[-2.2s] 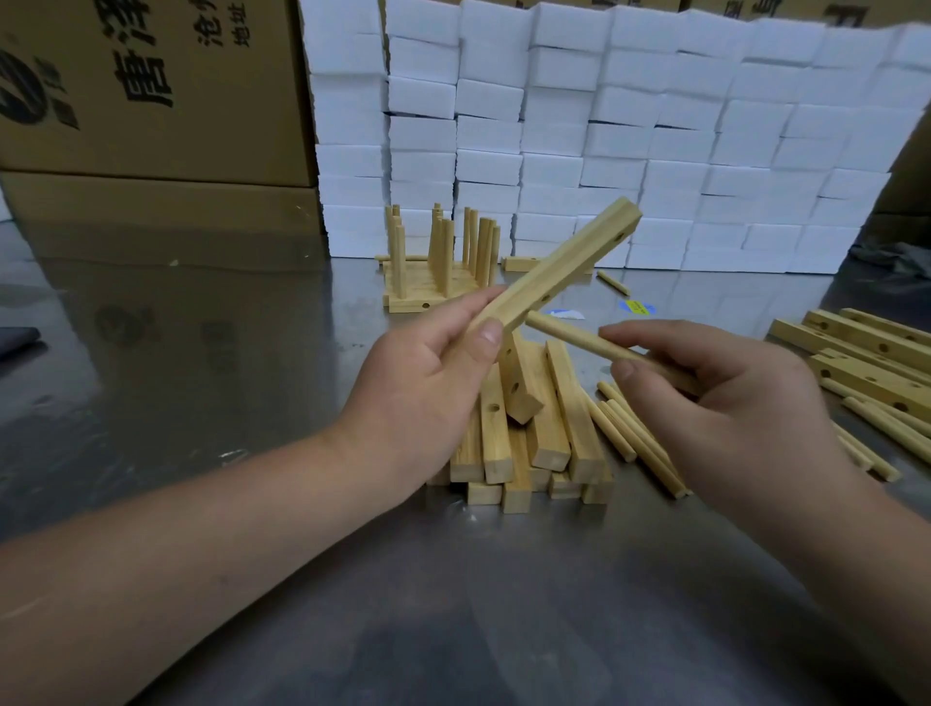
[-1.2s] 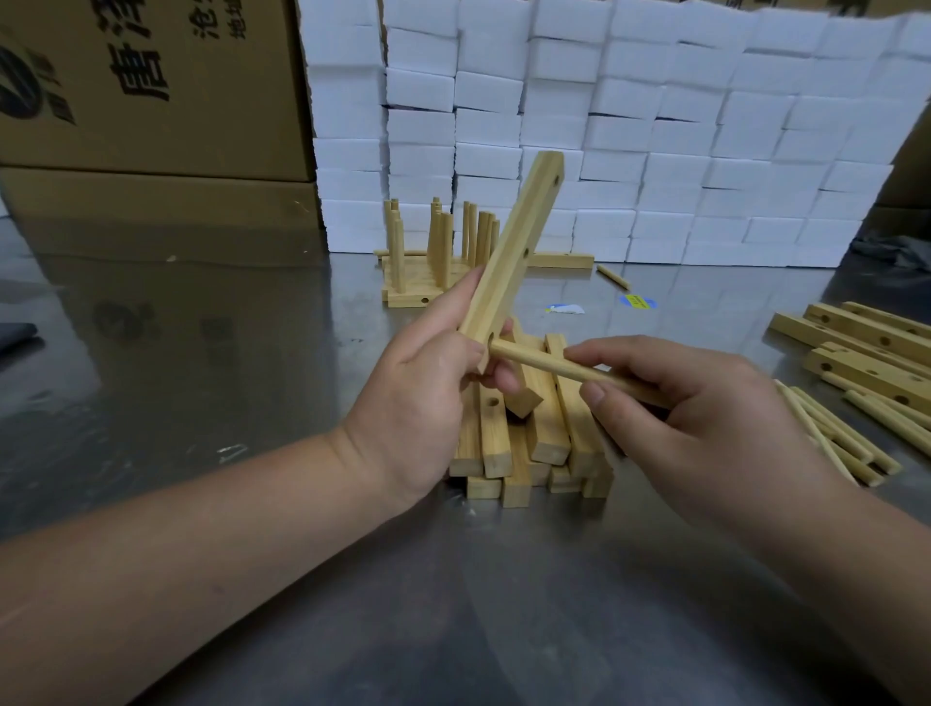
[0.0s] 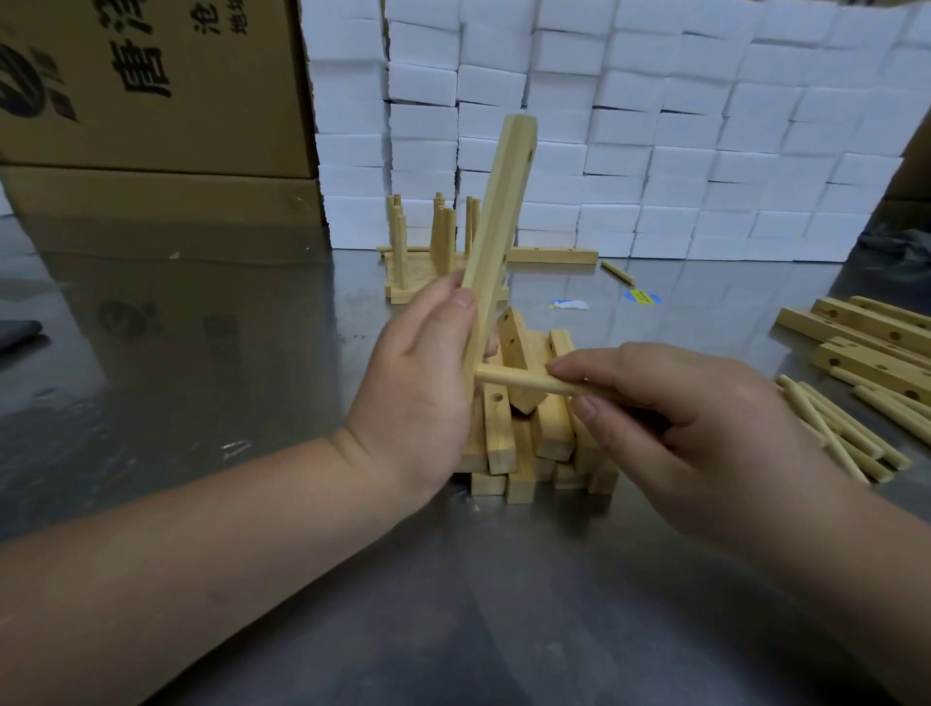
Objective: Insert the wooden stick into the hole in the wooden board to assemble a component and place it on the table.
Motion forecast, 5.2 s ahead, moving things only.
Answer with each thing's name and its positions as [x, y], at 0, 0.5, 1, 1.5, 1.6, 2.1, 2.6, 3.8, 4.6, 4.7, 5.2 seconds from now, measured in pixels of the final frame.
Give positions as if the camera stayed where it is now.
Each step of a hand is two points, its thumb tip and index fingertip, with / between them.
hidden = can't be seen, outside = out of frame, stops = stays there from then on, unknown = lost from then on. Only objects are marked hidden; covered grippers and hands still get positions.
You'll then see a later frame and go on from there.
wooden bar with holes: [496, 250] [515, 252] [499, 246] [476, 265] [503, 281] [556, 310] [543, 294] [531, 322] [436, 296] [437, 295] [449, 297]
round wooden stick: [567, 386] [557, 412] [560, 391] [615, 348] [629, 329] [689, 286] [657, 275] [664, 310] [473, 187] [476, 186] [515, 199]
left hand: [466, 293]/[512, 310] [478, 298]/[533, 304] [465, 284]/[506, 312] [446, 292]/[502, 323] [478, 299]/[515, 257] [515, 342]/[560, 280] [505, 333]/[540, 275] [510, 335]/[552, 298] [419, 297]/[450, 304] [419, 297]/[450, 305] [427, 295]/[466, 296]
right hand: [571, 402]/[529, 370] [544, 420]/[514, 400] [585, 366]/[526, 357] [666, 270]/[607, 341] [688, 284]/[622, 344] [734, 246]/[702, 323] [680, 290]/[658, 320] [656, 315]/[644, 281] [643, 415]/[675, 419] [644, 416]/[677, 418] [634, 425]/[692, 435]

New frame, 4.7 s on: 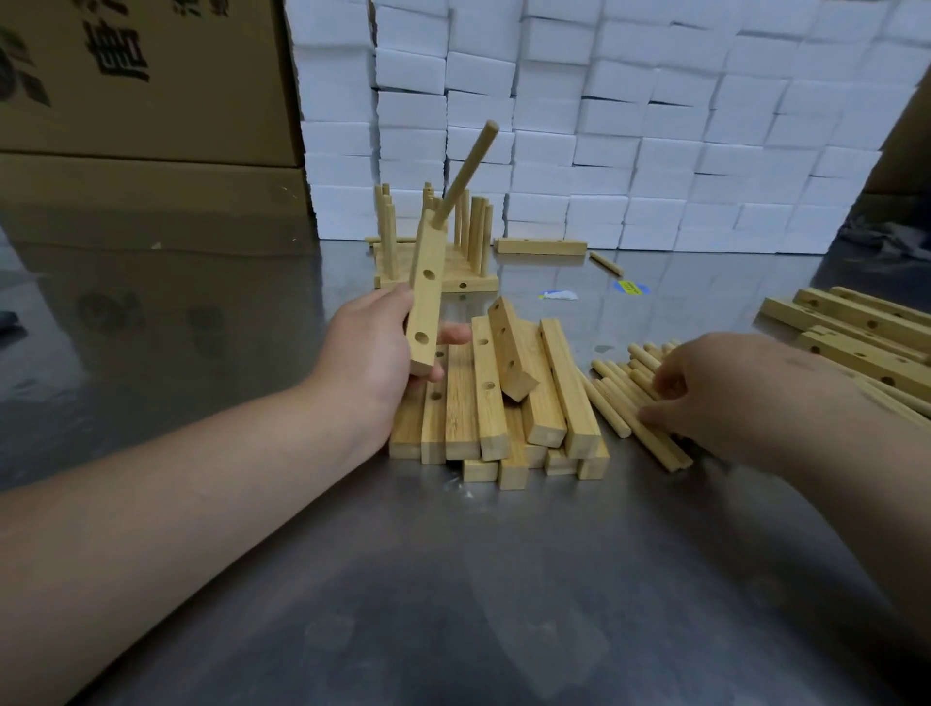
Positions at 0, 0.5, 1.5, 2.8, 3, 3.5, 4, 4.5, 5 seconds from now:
wooden bar with holes: [428, 284] [440, 285] [451, 284] [489, 278] [492, 275] [495, 278] [423, 274] [436, 278] [434, 275]
round wooden stick: [467, 173] [506, 186] [537, 204] [606, 229] [611, 233] [617, 239] [504, 206] [525, 220] [520, 211]
round wooden stick: hidden [666, 409] [584, 313] [573, 315] [573, 318] [571, 321] [495, 266] [509, 283] [507, 277]
round wooden stick: hidden hidden hidden hidden hidden hidden hidden [680, 450] [645, 334]
left hand: [410, 286]/[441, 294] [418, 284]/[457, 284] [432, 282]/[470, 263] [464, 293]/[487, 245] [468, 293]/[487, 234] [472, 295]/[494, 242] [400, 267]/[421, 243] [415, 277]/[441, 251] [409, 277]/[441, 254]
right hand: [633, 403]/[665, 405] [623, 412]/[679, 421] [624, 323]/[596, 334] [605, 341]/[574, 332] [596, 334]/[592, 352] [602, 331]/[579, 368] [628, 416]/[663, 435] [636, 443]/[688, 454] [639, 346]/[667, 376]

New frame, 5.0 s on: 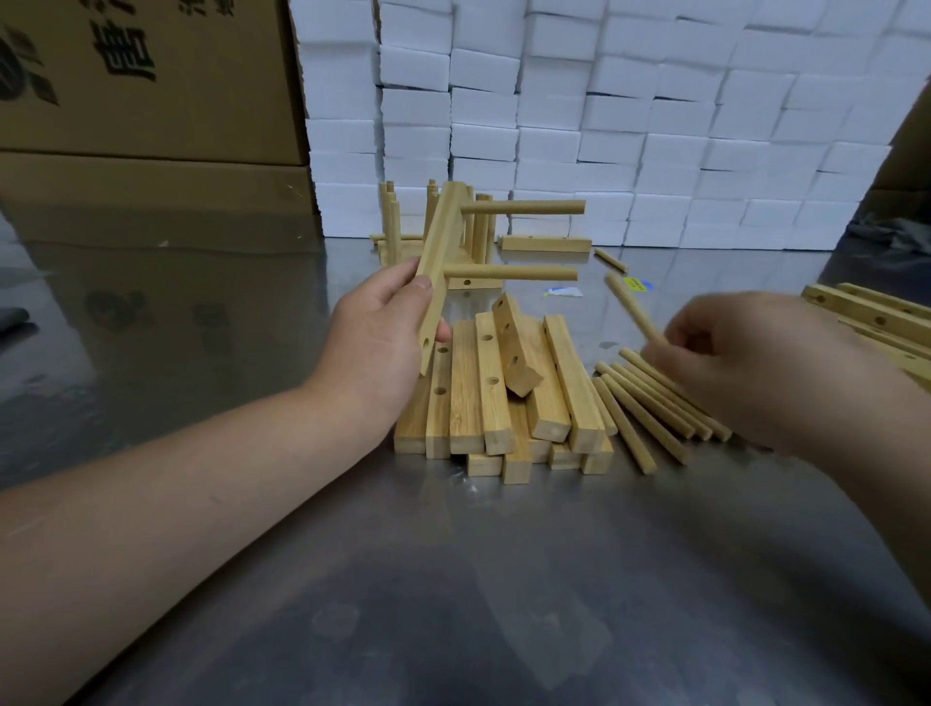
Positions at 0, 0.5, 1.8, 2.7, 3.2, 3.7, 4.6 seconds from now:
wooden bar with holes: [438, 271] [479, 256] [469, 259] [490, 260] [521, 257] [534, 242] [532, 306]
round wooden stick: [524, 207] [572, 182] [560, 165] [597, 184] [650, 192] [677, 176] [693, 198]
round wooden stick: [511, 272] [567, 249] [556, 224] [587, 257] [624, 281] [639, 280] [552, 206]
round wooden stick: [649, 329] [554, 348] [593, 313] [561, 373] [566, 383] [557, 382] [413, 218]
left hand: [413, 273]/[445, 250] [455, 282]/[512, 291] [442, 289]/[500, 275] [464, 292]/[544, 289] [486, 300]/[545, 259] [494, 292]/[543, 227] [455, 303]/[481, 330]
right hand: [643, 341]/[671, 372] [573, 348]/[556, 358] [641, 312]/[595, 293] [527, 399]/[510, 336] [537, 393]/[514, 317] [536, 370]/[510, 394] [603, 316]/[603, 281]

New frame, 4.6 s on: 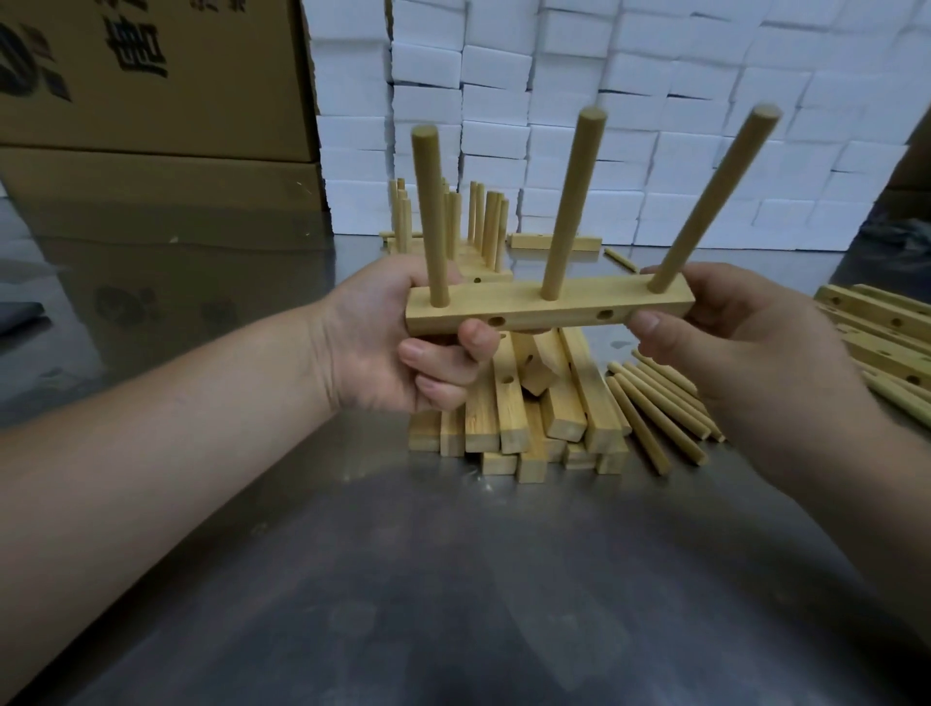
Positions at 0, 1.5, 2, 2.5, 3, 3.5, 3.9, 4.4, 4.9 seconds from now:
wooden bar with holes: [550, 304] [429, 315] [456, 291] [458, 284] [453, 280] stops
round wooden stick: [716, 197] [482, 261] [504, 246] [503, 240] stops
round wooden stick: [572, 204] [427, 263] [455, 246] [457, 240] stops
round wooden stick: [432, 215] [366, 265] [406, 244] [409, 239] stops
wooden bar with holes: [426, 422] [426, 422] [426, 422] [426, 422] [426, 422] [426, 422] [426, 422] [431, 384] [428, 386]
round wooden stick: hidden hidden hidden hidden hidden hidden [670, 391] [654, 341] [627, 325]
left hand: [472, 301]/[502, 328] [371, 312]/[352, 299] [405, 289]/[397, 297] [408, 280]/[396, 292] [403, 275]/[390, 269] [394, 277]/[399, 305] [446, 334]/[436, 313] [448, 325]/[418, 277] [454, 330]/[437, 357]
right hand: [622, 315]/[624, 280] [648, 303]/[629, 297] [640, 306]/[616, 308] [645, 309]/[619, 320] [638, 363]/[622, 361] [643, 394]/[647, 393] [657, 385]/[651, 387] [655, 325]/[635, 333] [629, 341]/[602, 319]

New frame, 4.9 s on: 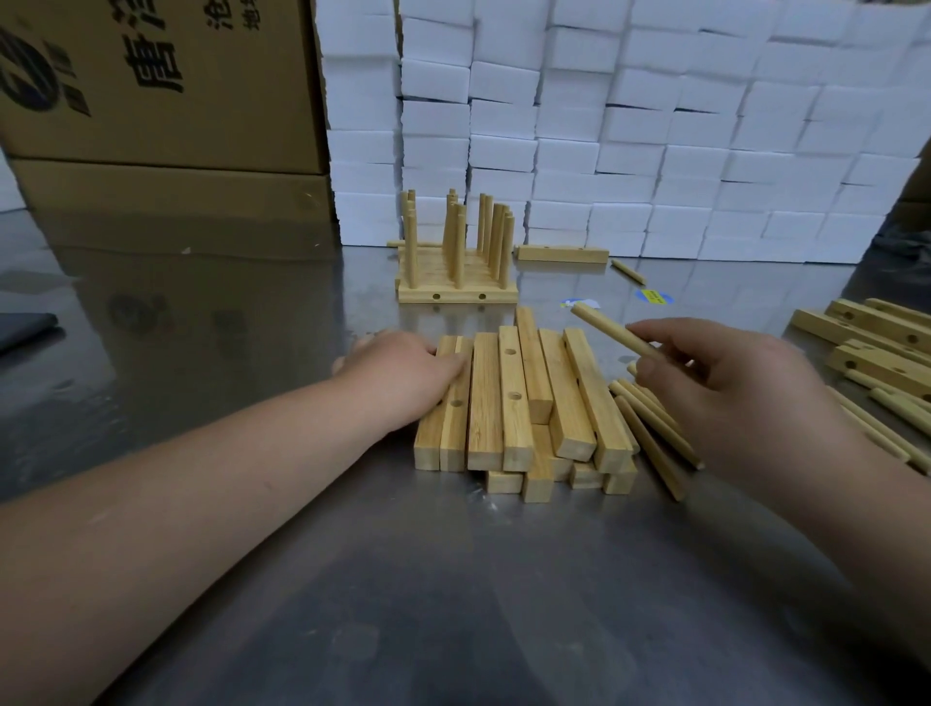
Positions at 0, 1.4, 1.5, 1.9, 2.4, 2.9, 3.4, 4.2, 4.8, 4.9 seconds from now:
wooden bar with holes: [433, 403] [485, 353] [492, 350] [496, 357] [499, 357] [498, 363] [512, 351] [502, 251] stops
round wooden stick: [634, 342] [627, 329] [631, 329] [635, 323] [635, 325] [634, 333] [644, 325] [617, 213] [609, 228] [603, 221]
round wooden stick: hidden hidden hidden hidden hidden hidden hidden hidden [667, 408] [670, 390]
left hand: [460, 344]/[443, 370] [528, 296]/[549, 299] [531, 295]/[556, 303] [545, 301]/[575, 248] [532, 293]/[580, 252] [539, 302]/[582, 240] [550, 291]/[595, 229] [481, 250]/[510, 279] [475, 263]/[500, 293] [468, 264]/[496, 297]
right hand: [636, 358]/[609, 336] [637, 351]/[621, 352] [640, 348]/[622, 351] [642, 332]/[623, 330] [642, 339]/[605, 319] [638, 348]/[623, 368] [653, 312]/[613, 351] [682, 336]/[668, 344] [654, 417]/[677, 416] [681, 385]/[682, 398]

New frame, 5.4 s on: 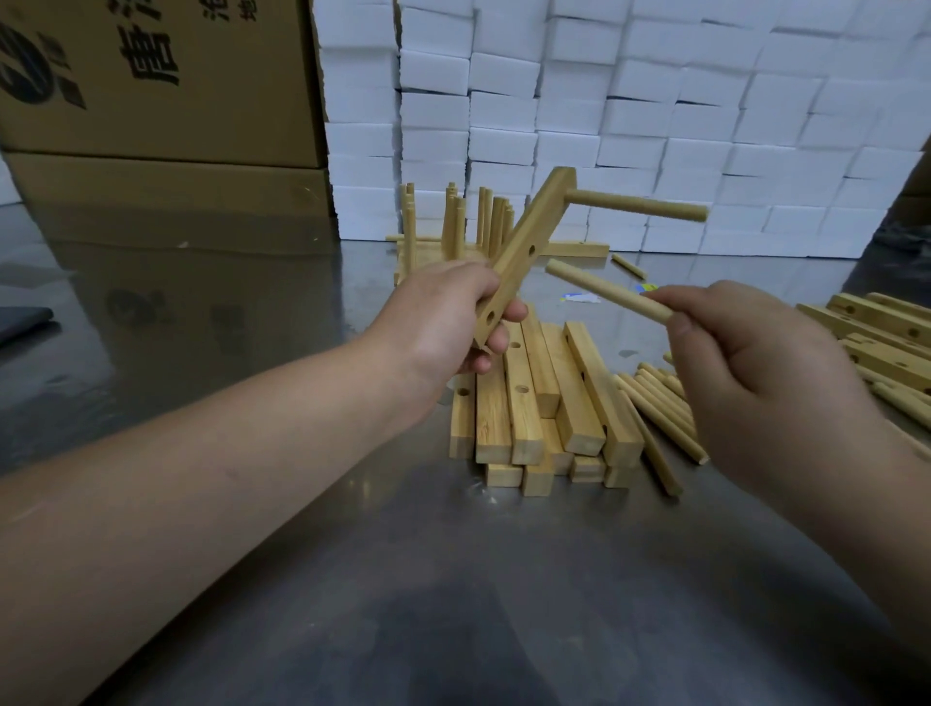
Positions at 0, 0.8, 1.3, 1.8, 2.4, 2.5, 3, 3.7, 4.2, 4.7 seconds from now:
wooden bar with holes: [522, 255] [551, 261] [553, 266] [571, 273] [573, 270] [574, 270] [542, 255] [476, 252] [506, 258] [516, 253]
round wooden stick: [637, 205] [681, 240] [676, 251] [695, 256] [709, 245] [708, 247] [655, 223] [558, 189] [600, 200] [619, 195]
round wooden stick: [623, 297] [635, 298] [635, 300] [647, 312] [646, 316] [647, 316] [637, 281] [561, 228] [597, 243] [610, 247]
round wooden stick: [650, 445] [650, 445] [650, 445] [650, 445] [650, 445] [650, 445] [650, 445] [657, 422] [577, 342] [585, 341]
left hand: [485, 277]/[527, 279] [513, 284]/[560, 241] [519, 288]/[575, 252] [557, 282]/[607, 267] [562, 291]/[614, 267] [561, 292]/[617, 268] [513, 281]/[545, 306] [457, 266]/[485, 275] [481, 275]/[513, 285] [485, 278]/[520, 271]
right hand: [662, 310]/[621, 302] [684, 305]/[636, 287] [687, 308]/[634, 290] [652, 330]/[617, 296] [658, 317]/[640, 321] [658, 308]/[636, 321] [725, 279]/[708, 244] [674, 424]/[706, 442] [611, 344]/[624, 388] [634, 348]/[596, 346]

